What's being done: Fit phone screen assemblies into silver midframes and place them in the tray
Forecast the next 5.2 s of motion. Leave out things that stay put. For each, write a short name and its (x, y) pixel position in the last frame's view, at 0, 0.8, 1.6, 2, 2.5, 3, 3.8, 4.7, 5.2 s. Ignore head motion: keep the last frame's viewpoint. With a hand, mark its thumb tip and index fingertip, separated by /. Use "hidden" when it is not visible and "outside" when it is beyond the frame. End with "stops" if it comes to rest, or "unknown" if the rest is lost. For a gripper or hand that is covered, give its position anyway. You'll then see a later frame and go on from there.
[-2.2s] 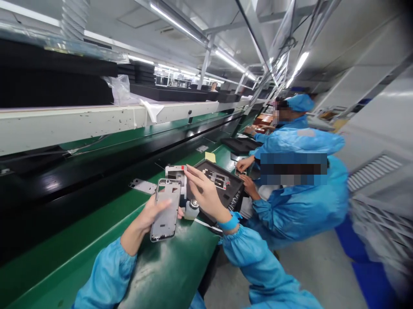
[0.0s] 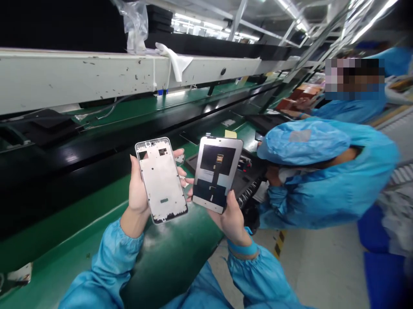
silver phone midframe: (161, 180) (154, 172) (157, 175) (169, 182) (164, 176) (182, 199) (161, 178) (158, 174) (172, 150)
black phone screen assembly: (216, 173) (199, 186) (189, 184) (177, 178) (165, 174) (178, 201) (160, 177) (155, 174) (170, 150)
left hand: (130, 150)/(182, 152) (131, 151)/(134, 131) (149, 172)/(146, 142) (172, 177)/(166, 150) (162, 160)/(163, 141) (175, 163)/(196, 168) (132, 145)/(151, 148) (129, 147)/(143, 148) (167, 130)/(165, 133)
right hand: (226, 188)/(193, 181) (202, 208)/(190, 178) (191, 217)/(182, 177) (177, 208)/(176, 167) (165, 202)/(163, 174) (202, 166)/(186, 185) (182, 194)/(179, 214) (178, 203)/(172, 212) (240, 158)/(238, 156)

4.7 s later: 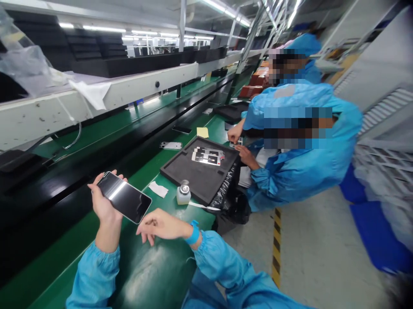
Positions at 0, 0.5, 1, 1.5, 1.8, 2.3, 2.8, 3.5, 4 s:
silver phone midframe: (124, 198) (147, 165) hidden hidden hidden hidden hidden hidden hidden
black phone screen assembly: (125, 197) (146, 165) hidden hidden hidden (162, 150) stops
silver phone midframe: (171, 145) (171, 145) (171, 145) (171, 145) (173, 143) (153, 145) (127, 199) (136, 218) (144, 212)
black phone screen assembly: hidden (209, 157) (209, 157) (209, 157) (210, 157) (209, 157) (194, 165) (128, 199) (113, 202)
left hand: (85, 181)/(102, 176) (136, 146)/(136, 149) unknown
right hand: (140, 229)/(143, 236) (210, 157)/(209, 155) (207, 165)/(212, 157) (209, 166)/(212, 158) (209, 165)/(213, 158) (208, 165)/(216, 159) unknown

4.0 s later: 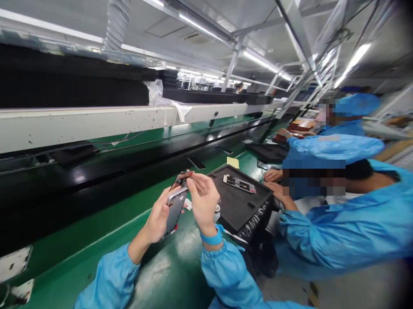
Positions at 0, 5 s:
silver phone midframe: (173, 213) (190, 226)
black phone screen assembly: (181, 184) (221, 187)
left hand: (167, 205)/(182, 188) (185, 182)/(218, 206)
right hand: (188, 178)/(193, 176) (217, 213)/(208, 227)

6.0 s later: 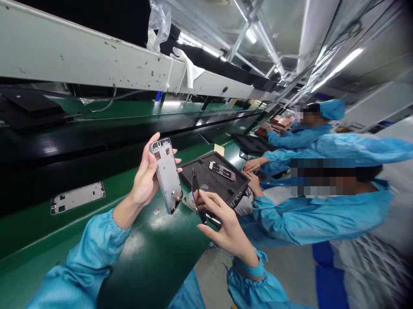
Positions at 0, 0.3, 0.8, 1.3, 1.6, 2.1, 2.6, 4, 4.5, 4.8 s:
silver phone midframe: (167, 175) (170, 178) (179, 191) (179, 200) (180, 204) (184, 192) (181, 190) (192, 214) (170, 194) (169, 193)
black phone screen assembly: (197, 195) (194, 197) (210, 201) (218, 215) (223, 217) (188, 188) (184, 186) (192, 217) (170, 193) (169, 192)
left hand: (154, 150)/(159, 134) (161, 157)/(165, 140) (164, 180)/(168, 151) (159, 200)/(166, 160) (159, 203)/(166, 161) (186, 178)/(180, 155) (188, 177)/(182, 157) (209, 191)/(206, 192) (159, 147)/(163, 151) (152, 148)/(162, 151)
right hand: (196, 223)/(197, 191) (191, 225)/(191, 191) (203, 242)/(201, 191) (209, 271)/(208, 212) (214, 276)/(214, 213) (186, 226)/(184, 182) (181, 218)/(181, 176) (213, 188)/(189, 198) (197, 217)/(184, 230) (185, 214)/(183, 227)

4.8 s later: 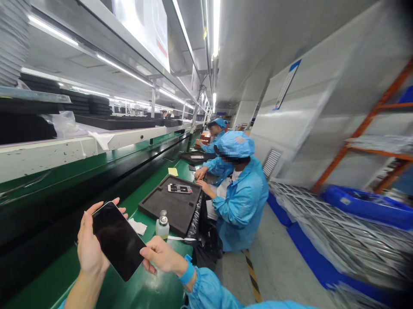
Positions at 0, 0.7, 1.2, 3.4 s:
silver phone midframe: (119, 241) (112, 235) (125, 243) hidden
black phone screen assembly: (119, 240) (113, 234) (125, 242) (102, 223)
left hand: (90, 207)/(103, 205) (60, 220)/(93, 210) (95, 206)/(118, 205) (111, 207)/(96, 204)
right hand: (136, 254)/(148, 272) (125, 276)/(135, 287) (150, 243)/(144, 268) (173, 216)/(174, 214)

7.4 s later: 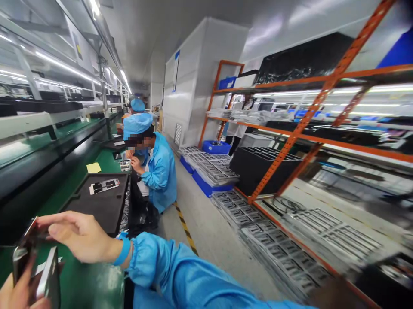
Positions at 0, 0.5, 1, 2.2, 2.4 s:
black phone screen assembly: (26, 249) (38, 258) hidden hidden (21, 272)
right hand: (24, 251)/(23, 226) (33, 235)/(27, 219) (86, 218)/(93, 223) unknown

